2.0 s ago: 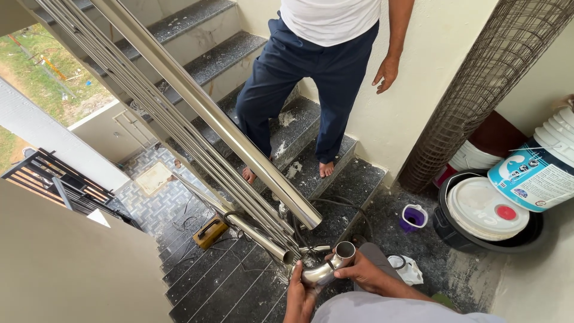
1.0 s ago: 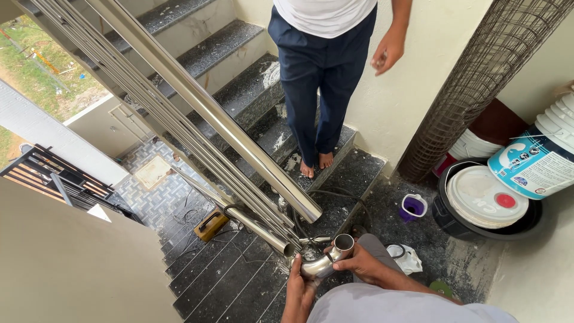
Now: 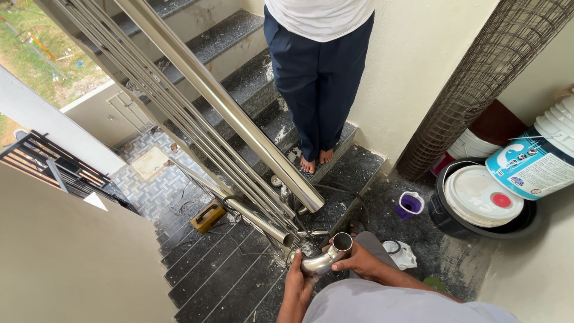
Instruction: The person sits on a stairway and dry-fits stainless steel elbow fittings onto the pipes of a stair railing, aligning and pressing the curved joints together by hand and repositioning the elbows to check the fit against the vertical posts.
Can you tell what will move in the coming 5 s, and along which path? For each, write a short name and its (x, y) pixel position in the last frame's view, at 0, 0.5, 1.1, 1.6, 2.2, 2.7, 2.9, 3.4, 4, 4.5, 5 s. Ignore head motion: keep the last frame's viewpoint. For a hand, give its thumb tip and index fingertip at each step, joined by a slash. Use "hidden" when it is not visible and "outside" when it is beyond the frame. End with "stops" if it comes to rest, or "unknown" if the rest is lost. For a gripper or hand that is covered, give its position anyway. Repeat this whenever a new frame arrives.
stainless steel elbow fitting: (316, 264) (315, 263) (314, 265) (314, 263) (312, 261) (312, 262) (312, 262) (311, 262) (312, 259) (288, 262) (262, 275)
stainless steel elbow fitting: (339, 247) (339, 246) (337, 248) (340, 247) (339, 244) (340, 244) (340, 245) (339, 245) (340, 243) (366, 212) (384, 196)
left hand: (296, 252)/(305, 255) (295, 250)/(305, 252) (294, 253)/(304, 252) (293, 252)/(304, 255) (291, 252)/(303, 254) (292, 252)/(304, 255) (291, 252)/(304, 257) (291, 251)/(304, 256) (292, 249)/(304, 255) (269, 253)/(278, 249) (242, 271)/(254, 264)
right hand: (334, 268)/(329, 243) (334, 267)/(329, 242) (333, 268)/(327, 246) (333, 266)/(330, 245) (332, 263)/(329, 243) (332, 263)/(329, 245) (332, 262)/(329, 245) (331, 262)/(328, 245) (331, 259)/(328, 242) (359, 219)/(357, 209) (396, 184)/(376, 190)

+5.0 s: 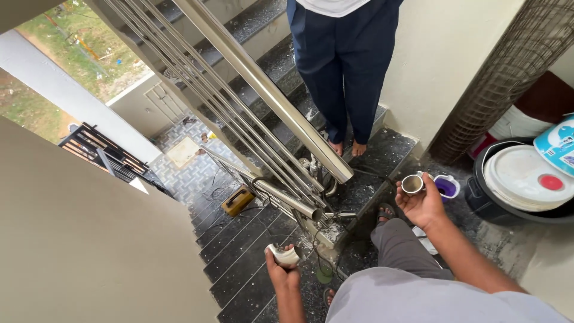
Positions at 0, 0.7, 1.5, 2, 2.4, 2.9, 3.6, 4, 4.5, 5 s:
stainless steel elbow fitting: (284, 257) (263, 260) (235, 254) (274, 253) (329, 205) (298, 204) (338, 258) (312, 259) (311, 272) (302, 257)
stainless steel elbow fitting: (413, 185) (410, 183) (380, 191) (378, 221) (408, 220) (433, 266) (399, 236) (335, 228) (315, 251) (299, 240)
left hand: (265, 251)/(277, 246) (239, 253)/(260, 239) (216, 261)/(227, 244) (272, 250)/(273, 245) (348, 202)/(319, 191) (290, 211)/(294, 192) (335, 244)/(332, 238) (299, 239)/(313, 239) (294, 250)/(308, 245) (283, 238)/(289, 233)
right hand: (426, 172)/(404, 179) (425, 172)/(401, 178) (396, 178)/(360, 184) (393, 204)/(361, 210) (428, 209)/(395, 205) (455, 255)/(425, 250) (390, 253)/(388, 227) (332, 247)/(331, 223) (318, 260)/(315, 233) (325, 268)/(317, 243)

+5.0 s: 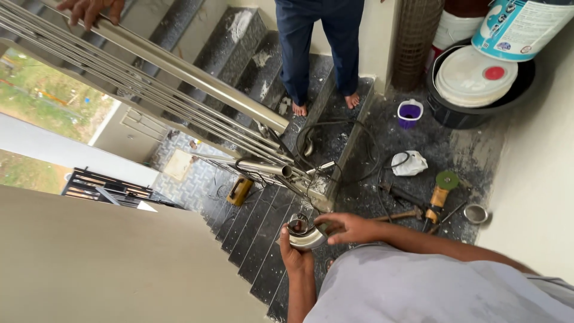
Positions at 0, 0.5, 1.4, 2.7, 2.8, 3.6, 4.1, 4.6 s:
stainless steel elbow fitting: (307, 240) (306, 289) (280, 261) (279, 251) (278, 248) (302, 245) (310, 268) (321, 241)
stainless steel elbow fitting: (299, 225) (296, 274) (268, 249) (271, 237) (271, 235) (299, 230) (297, 254) (282, 258)
left hand: (283, 231)/(288, 223) (282, 278)/(286, 274) (254, 257)/(259, 250) (257, 239)/(264, 235) (257, 238)/(264, 234) (288, 233)/(284, 226) (284, 265)/(286, 254) (272, 252)/(272, 248)
right hand: (328, 243)/(315, 221) (338, 137)/(321, 136) (276, 184)/(280, 187) unknown

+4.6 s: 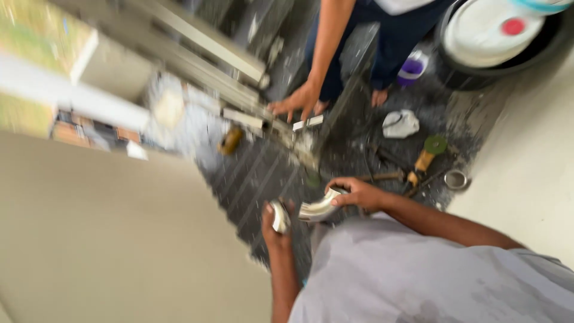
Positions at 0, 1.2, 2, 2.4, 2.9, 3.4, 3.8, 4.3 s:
stainless steel elbow fitting: (321, 206) (331, 123) (462, 42) (371, 118) (345, 163) (341, 169) (347, 175) (354, 192)
stainless steel elbow fitting: (279, 217) (310, 203) (295, 200) (294, 209) (293, 224) (276, 218) (279, 219) (289, 212)
left hand: (269, 210)/(269, 207) (312, 190)/(308, 175) (281, 192)/(288, 190) (280, 193)/(286, 196) (286, 214)/(290, 214) (268, 203)/(272, 204) (272, 203)/(276, 205) (286, 202)/(288, 202)
right hand: (335, 204)/(327, 194) (346, 118)/(330, 125) (439, 46)/(458, 29) (359, 148)/(361, 121) (341, 190)/(338, 166) (336, 194)/(330, 172) (346, 173)/(343, 173) (349, 182)/(345, 189)

